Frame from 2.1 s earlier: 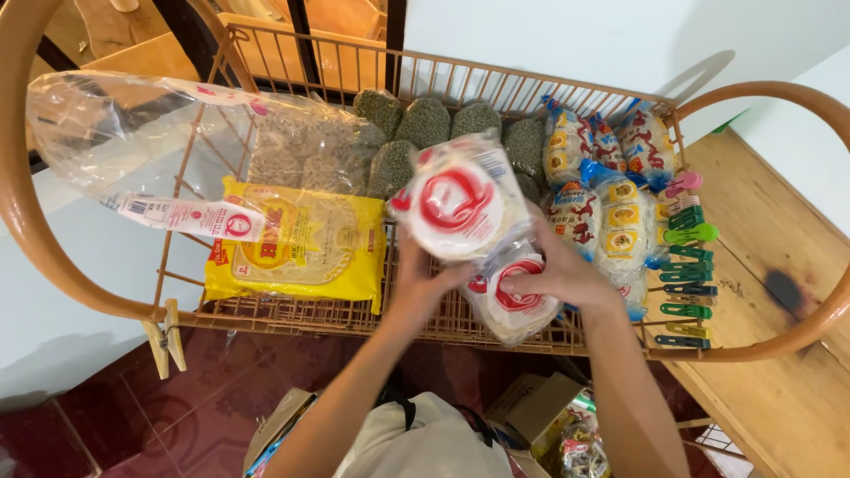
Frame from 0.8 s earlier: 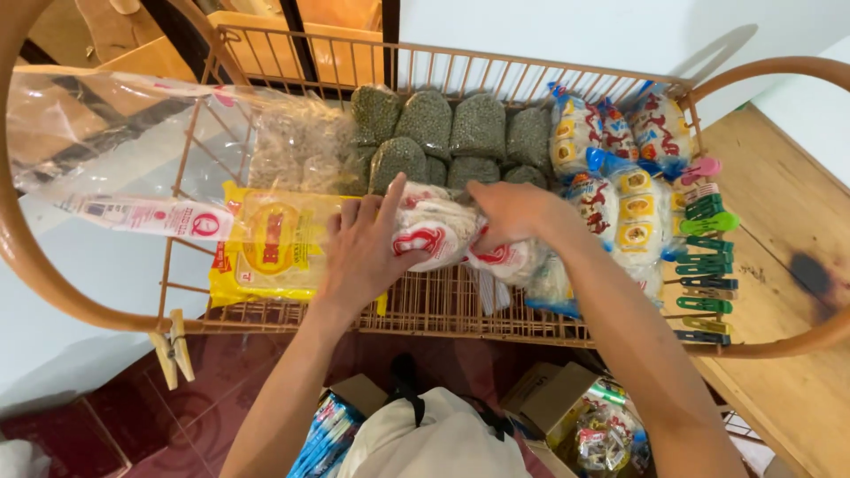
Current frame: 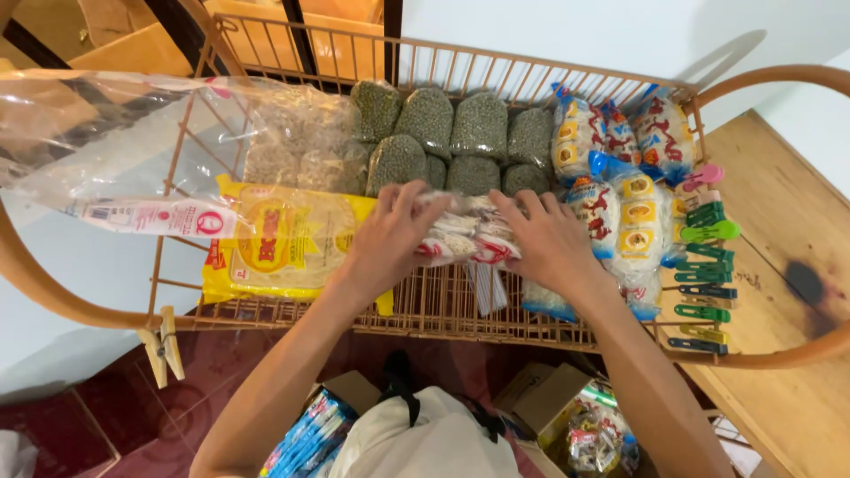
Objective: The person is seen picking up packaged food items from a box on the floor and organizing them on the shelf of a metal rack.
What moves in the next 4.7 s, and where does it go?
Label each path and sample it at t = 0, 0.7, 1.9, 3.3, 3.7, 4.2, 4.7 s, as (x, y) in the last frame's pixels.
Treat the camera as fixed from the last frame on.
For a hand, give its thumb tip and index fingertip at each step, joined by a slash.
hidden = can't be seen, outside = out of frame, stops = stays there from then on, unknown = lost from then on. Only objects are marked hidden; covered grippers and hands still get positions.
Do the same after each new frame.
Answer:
stack of white noodle packets with red round logo: (445, 228) (439, 228) hidden hidden hidden (381, 228) (381, 228)
stack of white noodle packets with red round logo: (494, 231) (492, 229) (441, 235) stops
large empty clear plastic bag: (133, 157) (133, 157) (465, 332) (559, 397) (515, 352) hidden hidden
left hand: (425, 259)/(443, 196) (420, 256)/(438, 188) (386, 392)/(382, 350) (541, 405)/(557, 371) (535, 342)/(534, 332) (537, 379)/(539, 372) (558, 424)/(556, 405)
right hand: (506, 271)/(493, 191) (509, 270)/(502, 189) (496, 335)/(579, 221) (554, 445)/(565, 443) (549, 448)/(558, 450) (553, 430)/(575, 439) (560, 433)/(565, 435)

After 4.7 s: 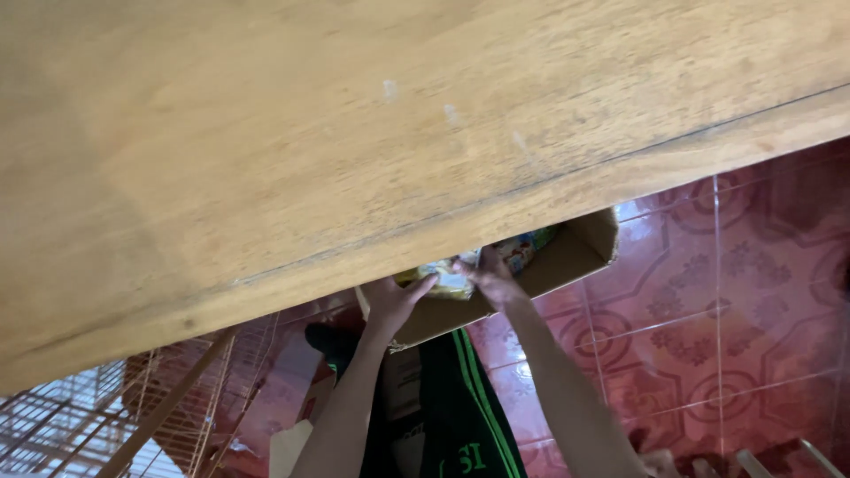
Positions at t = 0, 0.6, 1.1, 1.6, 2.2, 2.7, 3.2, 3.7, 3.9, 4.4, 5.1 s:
clear pack of yellow noodles with red label: (448, 275) (421, 305) (398, 378) outside hidden hidden hidden hidden hidden hidden hidden
left hand: (431, 278)/(409, 254) (396, 282)/(408, 283) (407, 376)/(405, 337) outside unknown
right hand: (452, 267)/(469, 236) (482, 240)/(472, 239) (427, 329)/(425, 306) outside/(345, 449) outside outside outside outside outside outside unknown

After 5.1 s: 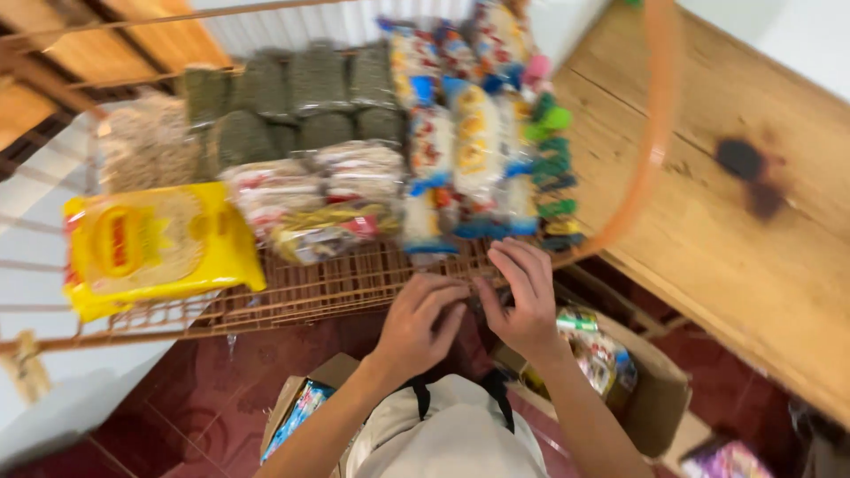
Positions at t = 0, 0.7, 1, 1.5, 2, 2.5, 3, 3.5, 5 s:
clear pack of yellow noodles with red label: (594, 361) (594, 361) (594, 361) (559, 385) (562, 382) (566, 379) (583, 391) (550, 402) (295, 311)
left hand: (460, 308)/(462, 290) (584, 381)/(587, 374) (556, 384)/(559, 377) (544, 363)/(541, 351) (566, 353)/(564, 342) (562, 368)/(560, 361) (573, 378)/(569, 362) (513, 411)/(509, 327) (278, 309)/(227, 270)
right hand: (480, 275)/(492, 251) (595, 403)/(605, 391) (576, 407)/(583, 402) (574, 400)/(577, 396) (584, 398)/(585, 393) (587, 386)/(581, 383) (612, 396)/(621, 384) (579, 403)/(596, 385) (311, 325)/(328, 268)

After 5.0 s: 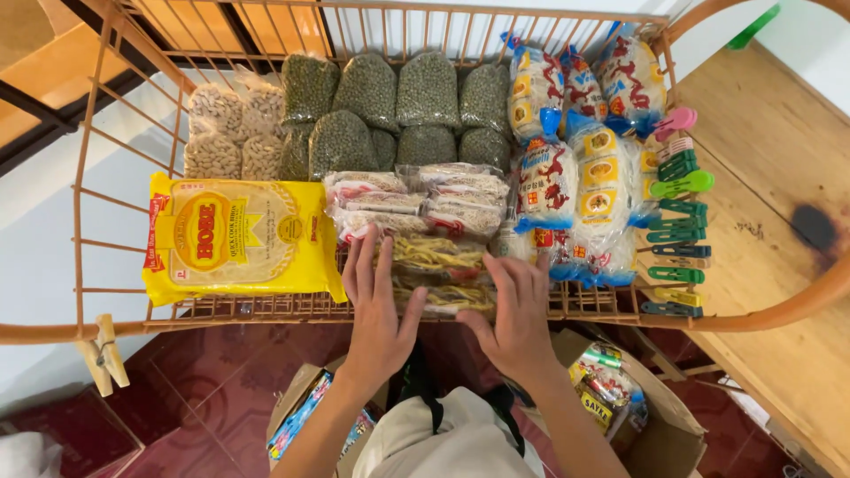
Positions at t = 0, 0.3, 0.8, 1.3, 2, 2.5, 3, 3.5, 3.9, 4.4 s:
clear pack of yellow noodles with red label: (445, 295) (436, 292) (458, 295) (448, 404) stops
left hand: (423, 288)/(385, 237) (409, 289)/(362, 240) (443, 294)/(399, 244) (458, 302)/(416, 252) (635, 446)/(645, 440) (596, 427)/(604, 425) (578, 404)/(582, 401) (576, 410)/(581, 388) (585, 392)/(581, 384) (576, 392)/(573, 386)
right hand: (455, 311)/(490, 255) (461, 299)/(489, 255) (486, 288)/(504, 254) (521, 299)/(542, 261) (647, 443)/(656, 431) (587, 443)/(588, 438) (587, 417)/(593, 415) (579, 407)/(585, 402) (572, 386)/(580, 380) (604, 385)/(604, 382)

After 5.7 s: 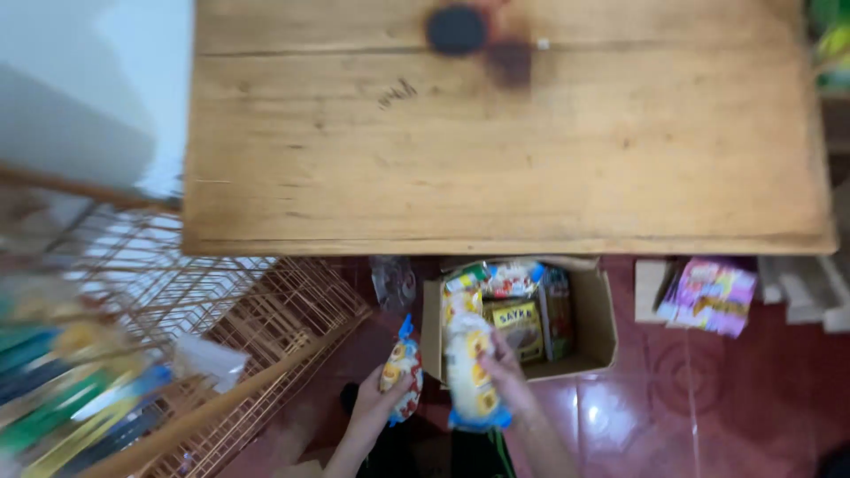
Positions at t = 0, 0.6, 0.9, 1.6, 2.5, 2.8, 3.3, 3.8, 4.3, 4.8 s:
small blue-ended vermicelli pack with red print: (402, 373) outside outside outside outside outside outside stops
white vermicelli pack with three yellow labels: (474, 373) (401, 412) (303, 466) outside outside outside outside outside outside outside
left hand: (408, 376)/(409, 367) outside outside outside outside outside outside outside outside outside
right hand: (483, 357)/(485, 328) (407, 408)/(397, 351) outside/(327, 419) outside outside/(77, 450) outside/(79, 447) outside outside outside outside

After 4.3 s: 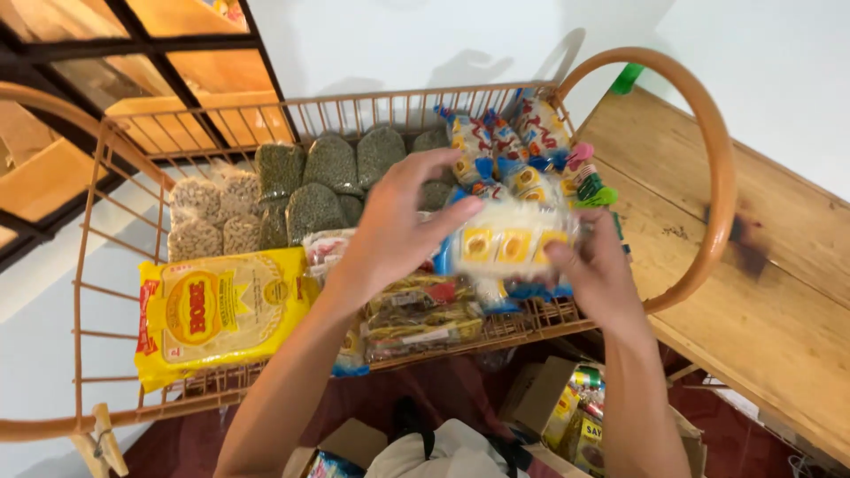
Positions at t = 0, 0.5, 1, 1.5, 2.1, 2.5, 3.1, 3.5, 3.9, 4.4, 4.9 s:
white vermicelli pack with three yellow labels: (511, 244) (515, 136) (514, 140) (497, 117) (492, 117) (489, 124) (486, 115) (487, 111) (518, 146) (518, 146) hidden
left hand: (477, 205)/(458, 161) (517, 150)/(484, 185) (515, 134)/(485, 184) (510, 128)/(479, 156) (504, 137)/(476, 160) (492, 131)/(469, 158) (483, 136)/(472, 103) (466, 118)/(459, 85) (572, 228)/(578, 195) (675, 434)/(681, 421) (579, 434)/(579, 428)
right hand: (544, 247)/(553, 224) (535, 77)/(535, 78) (519, 117)/(525, 115) (515, 113)/(505, 96) (516, 122)/(500, 99) (510, 120)/(500, 92) (503, 118)/(509, 86) (509, 125)/(510, 88) (596, 249)/(609, 210) (719, 420)/(721, 408) (590, 448)/(590, 440)

